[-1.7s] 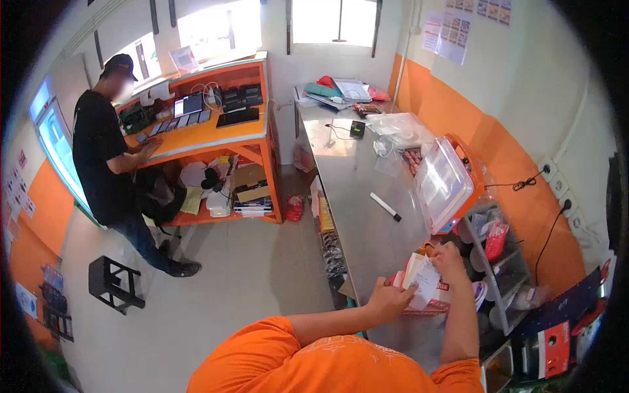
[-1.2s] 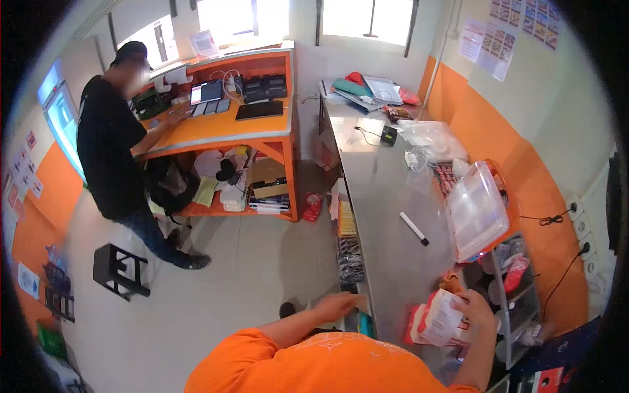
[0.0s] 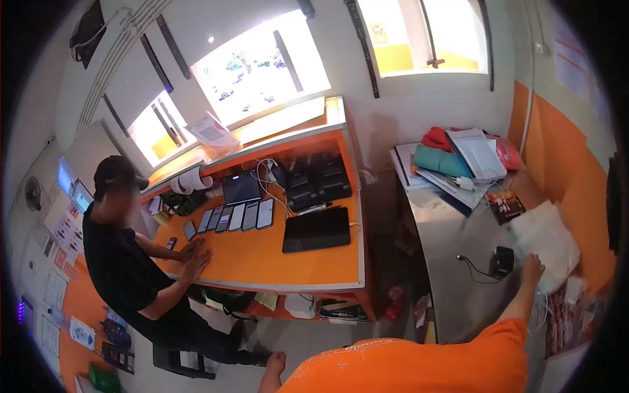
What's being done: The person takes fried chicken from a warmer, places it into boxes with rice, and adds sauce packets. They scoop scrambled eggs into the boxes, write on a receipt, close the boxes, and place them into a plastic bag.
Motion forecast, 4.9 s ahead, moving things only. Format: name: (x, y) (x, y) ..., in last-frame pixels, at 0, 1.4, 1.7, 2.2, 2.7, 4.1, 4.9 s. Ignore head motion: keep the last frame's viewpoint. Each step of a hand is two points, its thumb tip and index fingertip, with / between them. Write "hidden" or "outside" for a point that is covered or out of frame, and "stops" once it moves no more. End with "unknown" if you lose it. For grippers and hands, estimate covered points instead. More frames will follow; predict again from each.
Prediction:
clear plastic bag: (541, 241) (449, 230) (324, 295) (316, 332) (362, 322) hidden hidden
left hand: (285, 354)/(284, 353) (323, 326)/(317, 316) (341, 318)/(335, 303) (259, 316)/(277, 304) (314, 336)/(324, 323) unknown
right hand: (529, 261)/(531, 255) (425, 252)/(421, 234) (339, 337)/(325, 303) (375, 289)/(364, 276) (402, 289)/(401, 296) unknown

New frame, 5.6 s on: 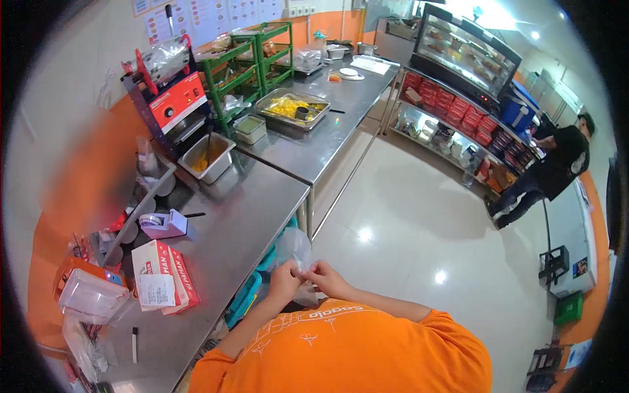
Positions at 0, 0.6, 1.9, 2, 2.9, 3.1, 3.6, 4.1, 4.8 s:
clear plastic bag: (296, 257) (317, 256) (291, 264) (316, 265) (263, 304) (226, 326) (176, 392) (174, 372) (154, 351)
left hand: (306, 275)/(297, 275) (295, 266)/(284, 274) (243, 270)/(249, 268) (274, 291)/(277, 290) (219, 345)/(228, 345) (198, 356)/(184, 352) outside (142, 389)/(141, 382) (127, 374)/(122, 370)
right hand: (304, 272)/(306, 267) (346, 255)/(348, 252) (334, 265)/(327, 255) (345, 231)/(341, 227) (289, 253)/(292, 258) (228, 313)/(230, 311) (196, 370)/(188, 368) (184, 361)/(183, 357) (148, 290)/(148, 286)

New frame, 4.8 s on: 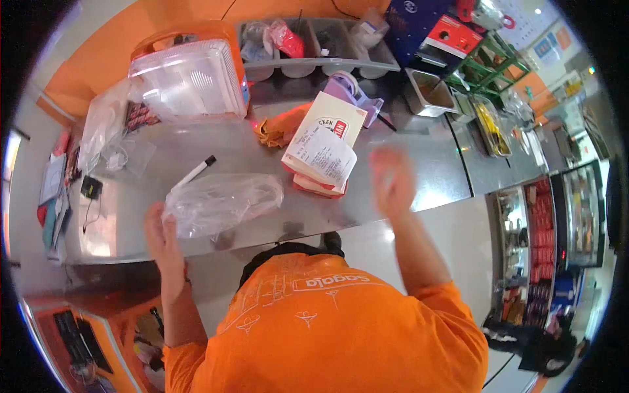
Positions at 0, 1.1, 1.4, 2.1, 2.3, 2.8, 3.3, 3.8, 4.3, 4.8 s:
stack of red and white chicken boxes with receipt: (324, 144) (350, 170) (315, 169) (217, 192) (217, 192) (212, 197) (205, 197) (187, 216) (170, 231) (174, 235)
clear plastic bag: (224, 203) (213, 206) (213, 206) (219, 221) (218, 221) (207, 208) (201, 216) (180, 220) (158, 234) (173, 223)
left hand: (170, 215)/(161, 202) (326, 192)/(312, 189) (271, 188)/(280, 183) (173, 207)/(173, 196) (182, 194)/(182, 187) (169, 218)/(163, 205) (168, 235)/(162, 223) (141, 219)/(139, 210) (141, 237)/(142, 229) (128, 248)/(128, 240)
right hand: (370, 166)/(374, 162) (381, 137)/(360, 147) (371, 137)/(337, 146) (260, 183)/(262, 174) (250, 161)/(253, 160) (260, 196)/(267, 185) (244, 220)/(260, 201) (231, 151)/(242, 148) (198, 190)/(194, 167) (216, 231)/(177, 211)

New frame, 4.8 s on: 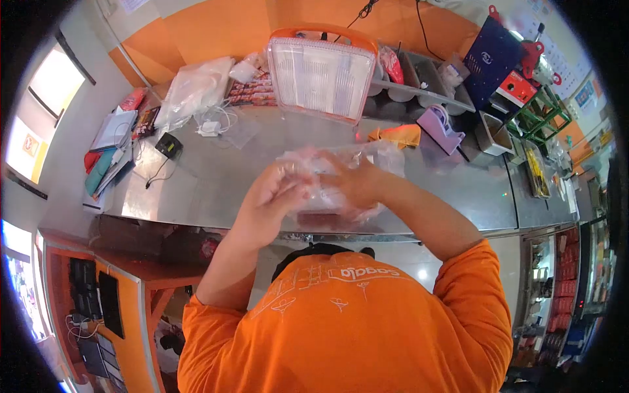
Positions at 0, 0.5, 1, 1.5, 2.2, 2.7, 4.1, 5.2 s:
stack of red and white chicken boxes with receipt: (324, 195) (311, 201) (320, 185) (413, 141) (381, 170) (394, 194) (426, 177) (379, 150)
clear plastic bag: (339, 180) (311, 173) (304, 168) (400, 133) (365, 176) (366, 198) (419, 177) (373, 139)
left hand: (300, 186)/(306, 176) (257, 143)/(266, 134) (222, 147)/(224, 142) (313, 102)/(311, 95) (356, 172)/(351, 170) (350, 177)/(349, 176) (423, 234)/(394, 225) (299, 158)/(311, 151)
right hand: (345, 206)/(312, 179) (334, 221)/(291, 202) (396, 145)/(397, 141) (454, 119)/(451, 113) (417, 161)/(399, 162) (413, 163)/(402, 165) (429, 167)/(429, 150) (446, 114)/(429, 113)

